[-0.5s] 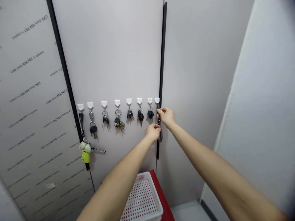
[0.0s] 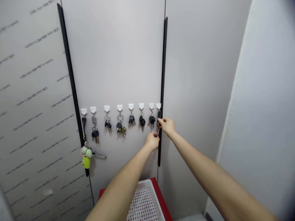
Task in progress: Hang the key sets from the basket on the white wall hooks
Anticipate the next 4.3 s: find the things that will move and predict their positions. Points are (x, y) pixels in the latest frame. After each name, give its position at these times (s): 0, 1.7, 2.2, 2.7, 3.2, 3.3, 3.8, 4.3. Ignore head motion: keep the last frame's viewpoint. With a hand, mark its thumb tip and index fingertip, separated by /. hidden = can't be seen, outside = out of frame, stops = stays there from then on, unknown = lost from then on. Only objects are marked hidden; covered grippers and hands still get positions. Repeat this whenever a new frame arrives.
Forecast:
lanyard key set with green charms: (86, 155) (86, 155) (86, 155) (91, 158) (74, 146) (71, 140) (81, 134) (103, 190)
black keys with silver clip: (95, 132) (95, 132) (97, 133) (98, 134) (78, 119) (75, 111) (79, 109) (110, 157)
black keys on small ring: (108, 123) (108, 123) (106, 124) (104, 124) (105, 116) (102, 115) (111, 136) (132, 182)
left hand: (158, 139)/(159, 136) (98, 139)/(101, 155) unknown
right hand: (158, 119)/(158, 123) (118, 137)/(116, 154) unknown

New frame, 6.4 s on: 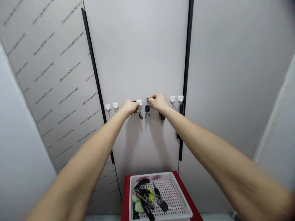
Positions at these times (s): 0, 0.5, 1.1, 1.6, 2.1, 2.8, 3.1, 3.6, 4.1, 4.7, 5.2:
brass key bunch on large ring: (138, 111) (149, 152) (158, 195) (160, 197) stops
small black and silver key bunch: (147, 109) (155, 154) (166, 192) hidden hidden hidden hidden hidden hidden hidden hidden
black keys with red mark: (162, 116) (162, 116) (162, 116) (164, 114) (161, 103) (159, 113) (155, 171) hidden hidden hidden hidden
wide black-headed key bunch: (174, 113) (174, 113) (174, 113) (175, 112) (170, 109) (168, 144) (166, 177) (168, 186) (168, 186) (168, 186) hidden
black key fob with leather strap: (181, 114) (181, 114) (181, 114) (181, 114) (181, 114) (181, 114) (181, 114) (184, 124) (186, 118) (192, 116) (163, 187)
left hand: (139, 106)/(138, 107) (151, 146)/(154, 147) (158, 190)/(160, 188) (165, 114)/(163, 114) (163, 103)/(163, 104) (160, 113)/(160, 115) (153, 164)/(155, 164) unknown
right hand: (150, 100)/(149, 102) (156, 145)/(154, 148) (170, 178)/(167, 178) (175, 112)/(175, 109) (171, 107)/(168, 104) (169, 144)/(164, 142) (168, 181)/(162, 178) (179, 124)/(180, 121) (185, 106)/(184, 108) (185, 105)/(182, 108) (158, 169)/(156, 173)

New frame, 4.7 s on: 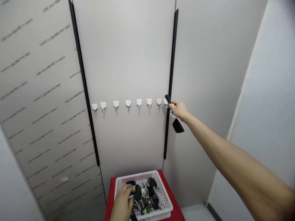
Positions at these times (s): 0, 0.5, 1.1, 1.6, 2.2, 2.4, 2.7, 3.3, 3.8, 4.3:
lanyard key set with green charms: (129, 198) (129, 198) (129, 198) (129, 198) (129, 198) (129, 198) (127, 204) (128, 203) (125, 206) (125, 206)
black key fob with leather strap: (174, 117) (146, 184) (141, 198) (141, 198) (141, 198) (141, 198) (141, 198) (141, 188) (137, 188) (107, 174)
left hand: (130, 197)/(136, 193) (126, 187)/(129, 184) (114, 144)/(117, 157) (112, 132)/(114, 152) (118, 198)/(121, 192) (121, 203)/(125, 189) (125, 195)/(127, 188) (124, 201)/(128, 192) (132, 185)/(134, 189) (116, 154)/(118, 159)
right hand: (169, 106)/(167, 109) (143, 167)/(141, 171) (134, 150)/(135, 162) (132, 131)/(131, 149) (136, 194)/(130, 192) (142, 188)/(137, 182) (131, 201)/(127, 190) (149, 188)/(145, 184) (142, 173)/(140, 171) (119, 161)/(117, 161)

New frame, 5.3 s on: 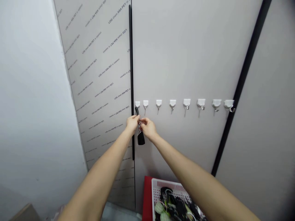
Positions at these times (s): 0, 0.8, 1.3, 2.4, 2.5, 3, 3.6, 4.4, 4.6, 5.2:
lanyard key set with green charms: (162, 209) (162, 209) (162, 209) (180, 199) (181, 200) (183, 196) (147, 141) (145, 142) (148, 145) (149, 144)
black key fob with leather strap: (140, 130) (136, 125) (137, 128) stops
left hand: (141, 116)/(139, 121) (140, 135)/(138, 130) (169, 214)/(167, 198) (181, 200)/(182, 198) (181, 196)/(178, 192) (187, 175)/(181, 167) (150, 124)/(147, 122) (147, 127)/(146, 124) (148, 133)/(145, 125) (175, 206)/(176, 196)
right hand: (142, 125)/(139, 121) (156, 155)/(152, 153) (184, 204)/(177, 201) (180, 182)/(180, 192) (180, 179)/(180, 185) (183, 158)/(187, 160) (148, 111)/(151, 113) (156, 137)/(157, 137) (175, 176)/(173, 174) (190, 211)/(187, 209)

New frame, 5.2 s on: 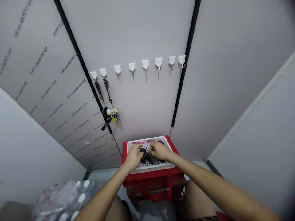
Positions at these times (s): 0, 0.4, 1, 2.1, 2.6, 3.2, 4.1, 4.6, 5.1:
brass key bunch on large ring: (148, 154) (148, 154) (148, 155) (140, 133) (121, 98) (120, 89) (122, 92) stops
left hand: (141, 153)/(143, 147) (147, 158)/(149, 152) (142, 161)/(144, 158) (140, 125)/(141, 127) (116, 91)/(115, 88) (117, 93)/(119, 87) (138, 155)/(139, 152) (138, 154)/(141, 149) (135, 152)/(139, 145)
right hand: (153, 153)/(152, 152) (155, 154)/(151, 155) (157, 160)/(152, 157) (143, 129)/(140, 128) (122, 87)/(121, 90) (119, 79)/(119, 83) (142, 150)/(141, 147) (139, 151)/(140, 153) (138, 145)/(140, 144)

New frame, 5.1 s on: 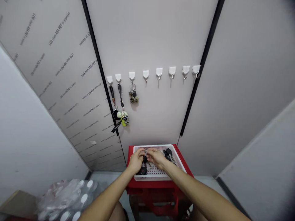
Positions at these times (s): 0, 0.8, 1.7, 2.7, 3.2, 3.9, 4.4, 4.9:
black keys with silver clip: (145, 158) (147, 120) (147, 99) (145, 96) stops
black keys with red mark: (143, 170) (143, 170) (143, 170) (146, 166) (151, 152) (159, 88) (158, 86) (159, 90)
left hand: (142, 158)/(146, 150) (148, 125)/(148, 122) (145, 110)/(144, 103) (145, 163)/(146, 164) (150, 148)/(150, 149) (160, 96)/(161, 88) (161, 101)/(161, 92) (159, 144)/(160, 138)
right hand: (146, 151)/(148, 150) (146, 114)/(147, 113) (149, 90)/(147, 90) (150, 169)/(148, 170) (153, 150)/(151, 151) (161, 82)/(161, 84) (161, 80)/(162, 82) (168, 136)/(165, 136)

